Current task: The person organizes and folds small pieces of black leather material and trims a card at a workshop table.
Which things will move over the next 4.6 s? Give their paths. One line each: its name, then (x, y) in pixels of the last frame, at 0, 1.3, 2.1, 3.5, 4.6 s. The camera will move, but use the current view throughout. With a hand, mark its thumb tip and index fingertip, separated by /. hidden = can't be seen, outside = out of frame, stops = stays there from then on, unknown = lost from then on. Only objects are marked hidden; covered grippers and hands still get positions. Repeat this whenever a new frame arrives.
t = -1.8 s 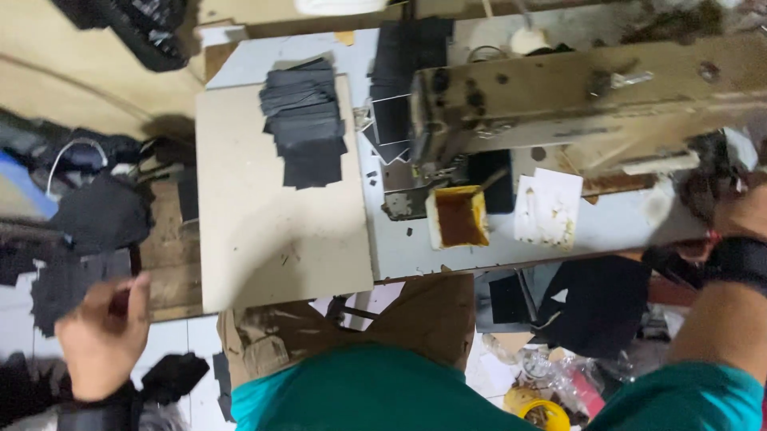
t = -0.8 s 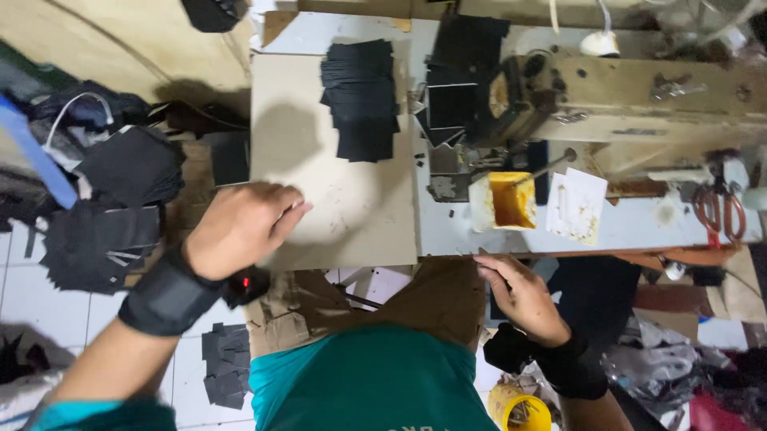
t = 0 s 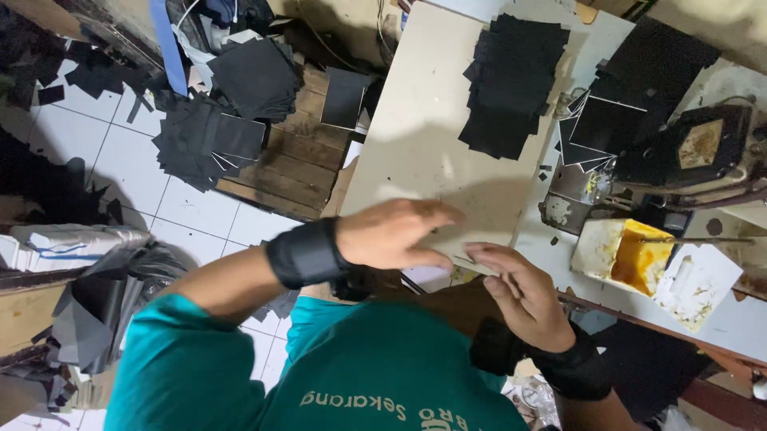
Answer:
black T-shaped leather piece: hidden hidden (647, 29) (454, 229) (522, 257)
black leather panel with white-edged card: (345, 98) (345, 98) (345, 98) (345, 98) (314, 95)
left hand: (442, 259)/(448, 223) (625, 75)/(617, 76) (638, 18)/(646, 9) (327, 128)/(319, 122) (302, 103)/(299, 109)
right hand: (486, 277)/(477, 251) (526, 292)/(530, 276) (519, 281)/(526, 262) (488, 250)/(514, 220) (556, 279)/(590, 258)

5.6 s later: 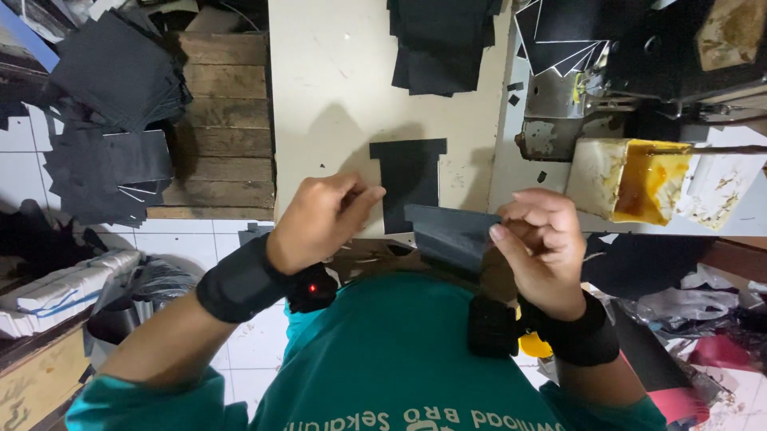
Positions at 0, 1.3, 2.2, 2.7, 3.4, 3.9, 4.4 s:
black T-shaped leather piece: (453, 239) (409, 189) stops
left hand: (381, 197)/(368, 210) (372, 168)/(372, 178) (376, 167)/(374, 175) (377, 169)/(374, 177) (377, 167)/(374, 177) (371, 203)/(378, 158) (374, 196)/(380, 152)
right hand: (496, 231)/(520, 198) (446, 172)/(466, 139) (445, 168)/(457, 146) (443, 166)/(450, 145) (442, 165)/(455, 147) (437, 188)/(438, 164) (443, 175)/(441, 163)

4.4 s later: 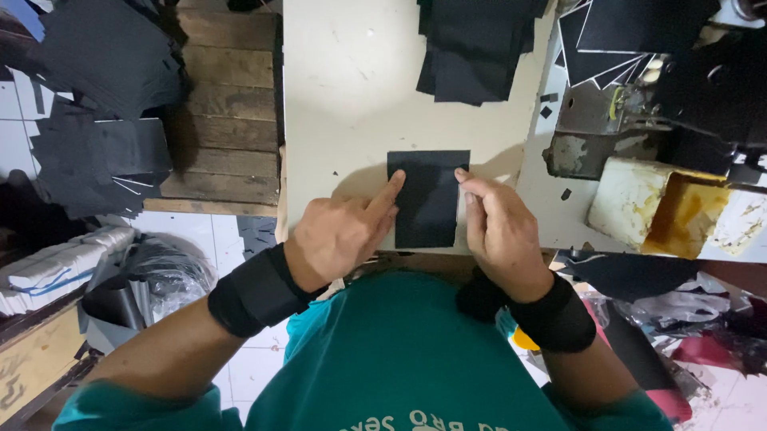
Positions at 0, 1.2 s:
left hand: (392, 216)/(401, 171) (404, 235)/(393, 173)
right hand: (466, 196)/(464, 184) (442, 206)/(470, 155)

